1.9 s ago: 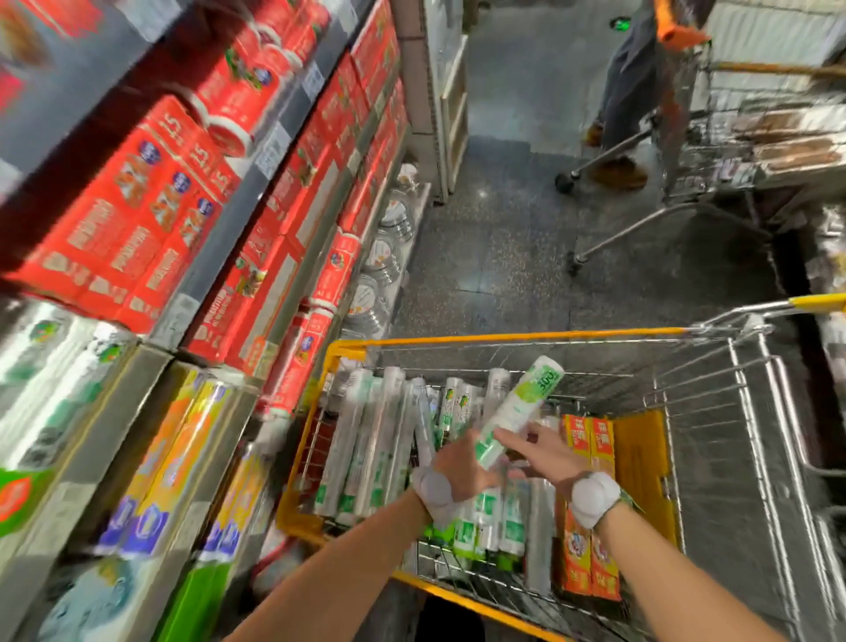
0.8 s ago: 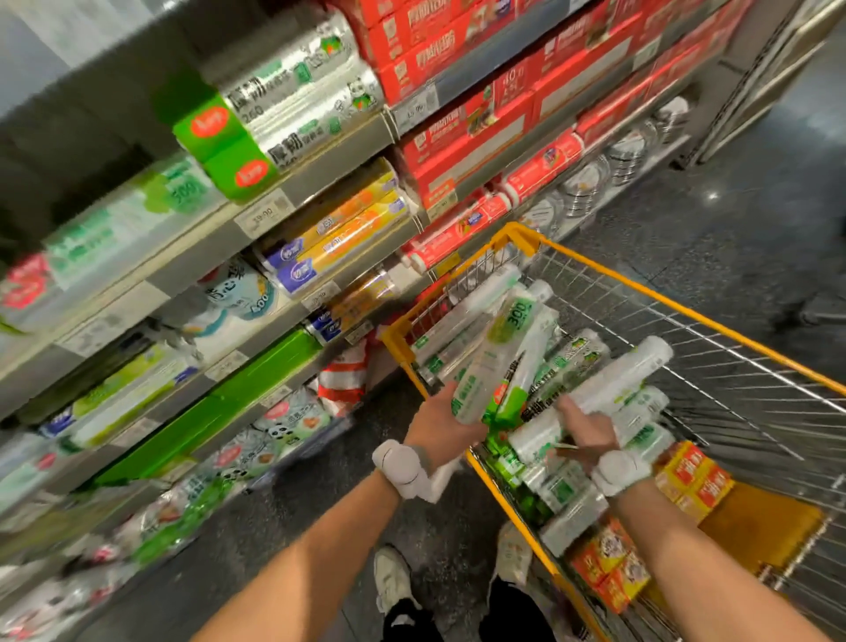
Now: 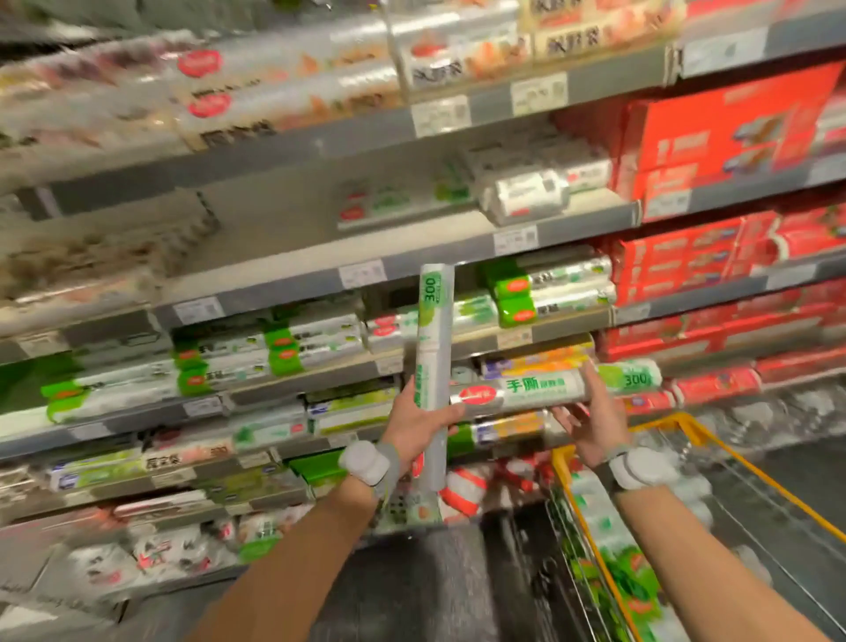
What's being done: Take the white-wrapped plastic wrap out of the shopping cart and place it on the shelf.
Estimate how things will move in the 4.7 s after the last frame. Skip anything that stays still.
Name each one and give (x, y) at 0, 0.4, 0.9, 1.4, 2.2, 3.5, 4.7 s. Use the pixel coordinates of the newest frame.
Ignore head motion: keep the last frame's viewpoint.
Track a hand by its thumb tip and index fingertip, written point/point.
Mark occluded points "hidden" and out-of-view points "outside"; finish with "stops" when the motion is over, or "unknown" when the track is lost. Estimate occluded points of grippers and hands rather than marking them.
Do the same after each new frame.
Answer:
white plastic wrap roll with green label: (432, 377) (298, 339) (243, 294) (294, 254) (311, 236) (325, 229) (359, 212)
white plastic wrap roll with green label: (555, 387) (445, 334) (387, 282) (392, 221) (394, 215) (402, 207) hidden
left hand: (467, 409)/(445, 382) (339, 350)/(324, 342) (283, 293)/(269, 296) (325, 241)/(305, 247) (337, 212)/(310, 219) (349, 214)/(332, 219) (318, 244)/(307, 243)
right hand: (577, 362)/(566, 374) (460, 311)/(500, 325) (442, 254)/(470, 245) (449, 199)/(473, 189) (437, 204)/(466, 197) (420, 217)/(434, 202) (422, 168)/(424, 171)

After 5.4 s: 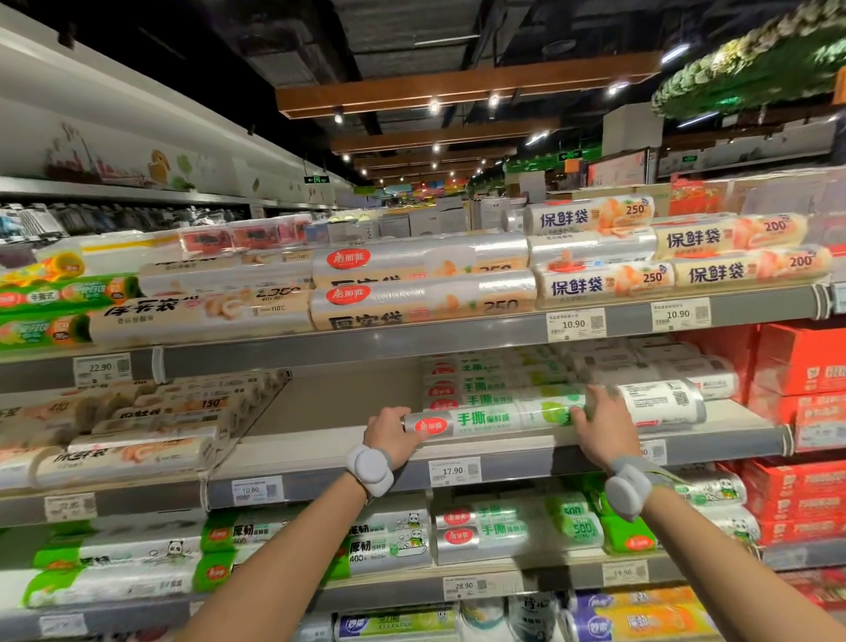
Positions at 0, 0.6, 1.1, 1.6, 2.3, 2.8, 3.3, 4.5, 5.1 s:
white plastic wrap roll with green label: (492, 417) (501, 417) (511, 415) (511, 415) (518, 417) stops
left hand: (432, 431)/(414, 420) (443, 427)/(434, 421) (444, 427)/(435, 420) (443, 427)/(425, 398) (618, 578)/(629, 571) outside outside outside outside
right hand: (575, 407)/(590, 388) (554, 427)/(561, 408) (539, 420)/(549, 397) (541, 425)/(550, 400) (648, 633)/(639, 634) outside unknown

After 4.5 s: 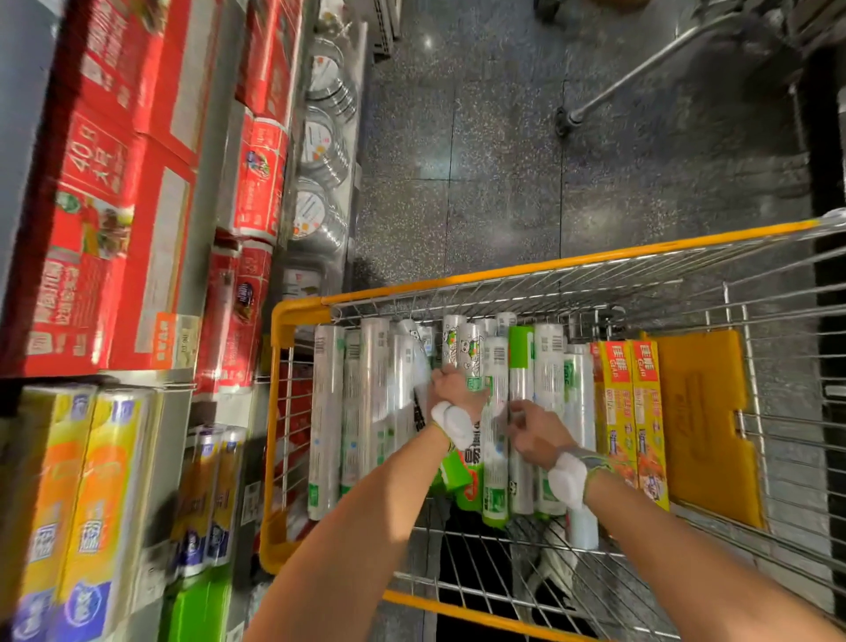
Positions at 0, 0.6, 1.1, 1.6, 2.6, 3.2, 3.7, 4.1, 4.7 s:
white plastic wrap roll with green label: (580, 443) (580, 443) (580, 443) (580, 443) (611, 466) outside hidden hidden hidden
white plastic wrap roll with green label: (550, 410) (550, 410) (550, 410) (547, 416) (501, 455) outside hidden hidden hidden
left hand: (490, 391)/(453, 382) (483, 387)/(454, 391) (510, 386)/(501, 371) (577, 402)/(546, 383) (592, 466)/(553, 440) outside unknown
right hand: (506, 425)/(506, 412) (549, 388)/(569, 370) (532, 340)/(570, 335) (575, 341)/(581, 360) (590, 394)/(610, 377) outside unknown

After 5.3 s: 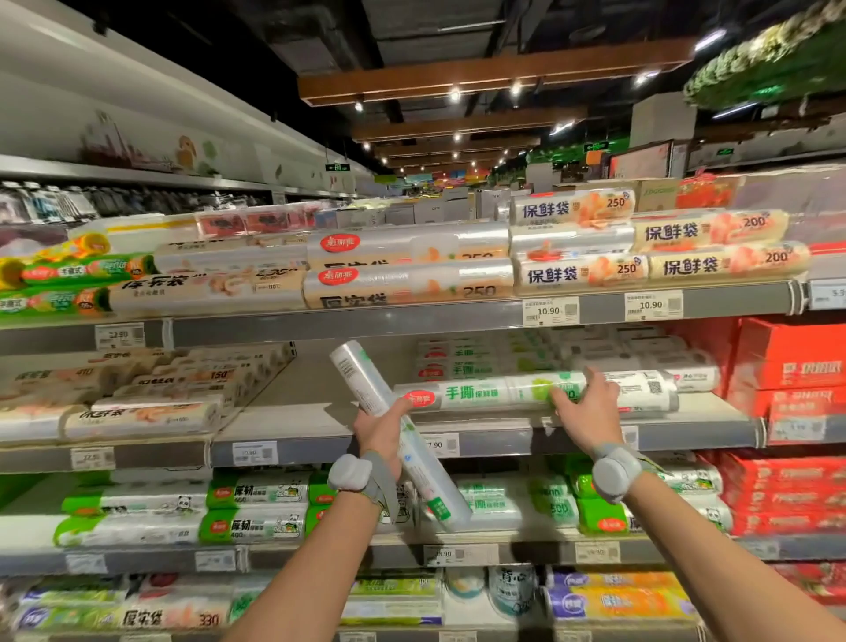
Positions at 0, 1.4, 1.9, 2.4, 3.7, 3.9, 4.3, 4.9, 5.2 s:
white plastic wrap roll with green label: (489, 393) (458, 349) (465, 339) (471, 331) (472, 331) (471, 332) (462, 337) (457, 342) (457, 342)
white plastic wrap roll with green label: (402, 437) (394, 385) (394, 375) (394, 365) (396, 366) (397, 368) (382, 366) (364, 414) (383, 438)
left hand: (416, 405)/(392, 401) (380, 347)/(381, 352) unknown
right hand: (554, 391)/(584, 370) (505, 351)/(523, 327) unknown

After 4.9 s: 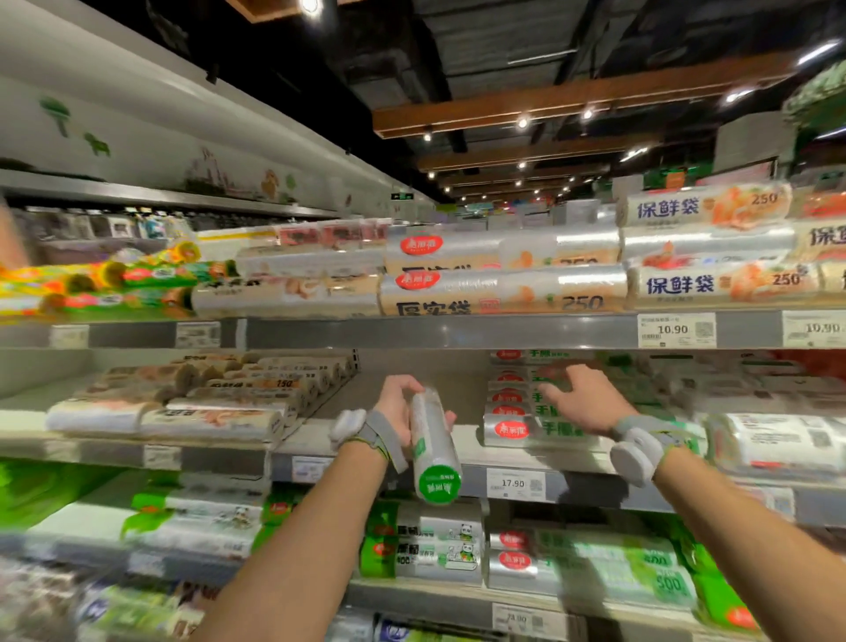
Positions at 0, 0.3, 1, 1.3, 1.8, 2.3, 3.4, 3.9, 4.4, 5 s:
white plastic wrap roll with green label: (432, 437) (461, 466) (533, 434) (563, 424) (580, 413) (562, 393) (555, 367) (555, 361) stops
left hand: (430, 391)/(436, 404) (488, 411)/(503, 429) (448, 424)/(445, 432) (474, 432)/(445, 401) (481, 402)/(461, 392) (475, 386)/(459, 387) (487, 372)/(486, 376) (508, 373)/(510, 376) (512, 376)/(517, 370) (506, 381)/(512, 374)
right hand: (537, 384)/(547, 383) (496, 375)/(505, 381) (651, 406)/(664, 409) (670, 410)/(687, 413) (669, 387)/(677, 398) (662, 381)/(647, 386) (621, 364)/(631, 369) (606, 358)/(626, 362) (599, 358)/(622, 360) (599, 362)/(611, 353)

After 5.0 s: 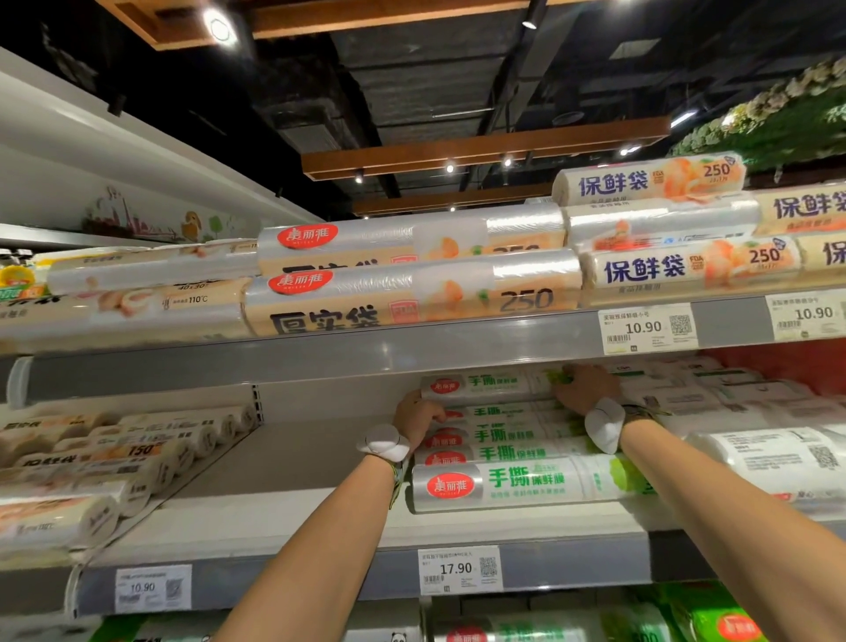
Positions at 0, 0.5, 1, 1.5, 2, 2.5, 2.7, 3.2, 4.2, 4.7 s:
left hand: (445, 420)/(452, 410) (454, 422)/(458, 392) (455, 422)/(456, 391) (456, 421)/(464, 405) (449, 422)/(463, 406) (446, 419)/(457, 414) (445, 395)/(448, 414) (530, 423)/(532, 422) unknown
right hand: (551, 387)/(561, 375) (554, 386)/(564, 369) (559, 384)/(569, 373) (555, 387)/(569, 382) (557, 386)/(568, 376) (555, 386)/(568, 374) (541, 396)/(556, 366) (545, 435)/(569, 426) unknown

